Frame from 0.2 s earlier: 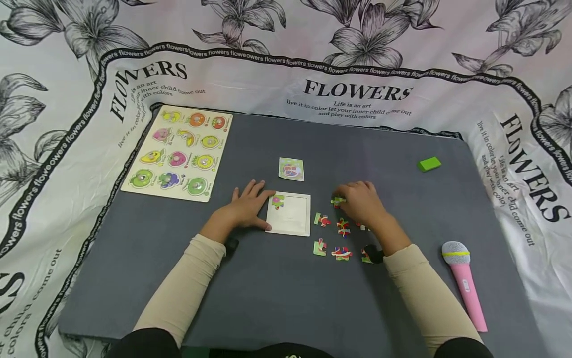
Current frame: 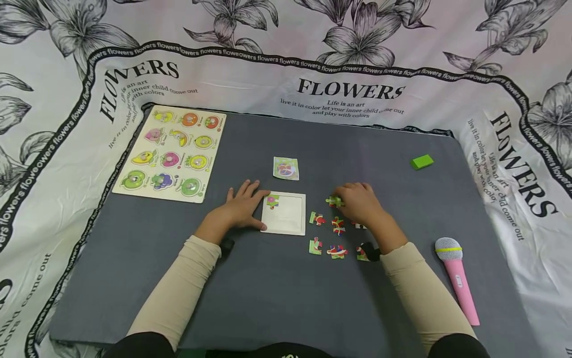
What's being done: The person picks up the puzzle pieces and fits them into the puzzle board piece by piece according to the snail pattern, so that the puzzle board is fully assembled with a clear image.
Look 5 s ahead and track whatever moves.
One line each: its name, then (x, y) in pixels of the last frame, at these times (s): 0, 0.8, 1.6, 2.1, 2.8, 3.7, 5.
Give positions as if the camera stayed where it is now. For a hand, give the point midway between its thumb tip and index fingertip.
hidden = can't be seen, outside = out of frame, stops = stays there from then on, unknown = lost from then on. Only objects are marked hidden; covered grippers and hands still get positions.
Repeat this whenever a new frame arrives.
green puzzle edge piece: (334, 202) (285, 201) stops
light green puzzle corner piece: (356, 204) (356, 204) (357, 204) (357, 205) (313, 202) (298, 204) hidden
green and red puzzle edge piece: (317, 219) (317, 219) (317, 219) (317, 219) (317, 219) hidden (276, 211)
right hand: (339, 201) (288, 204) (343, 197) (361, 204) (319, 203) (308, 207) (281, 211)

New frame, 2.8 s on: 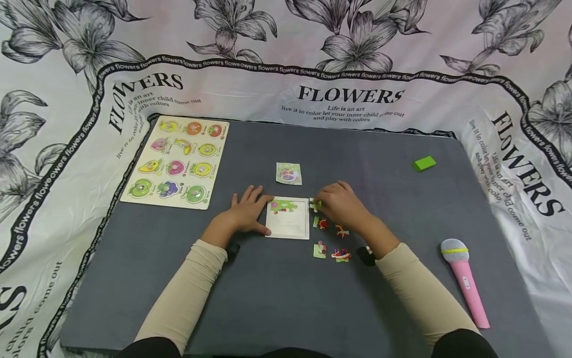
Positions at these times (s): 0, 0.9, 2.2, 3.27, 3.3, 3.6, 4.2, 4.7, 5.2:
light green puzzle corner piece: (316, 206) (301, 207) hidden (301, 206) stops
green and red puzzle edge piece: (320, 223) hidden (279, 215) stops
red cross-shaped puzzle piece: (341, 232) hidden hidden hidden hidden (342, 227) (341, 227) (305, 218) (290, 216)
right hand: (321, 206) (311, 211) (284, 215) (314, 212) (319, 212) (344, 223) (345, 227) (311, 218) (294, 217)

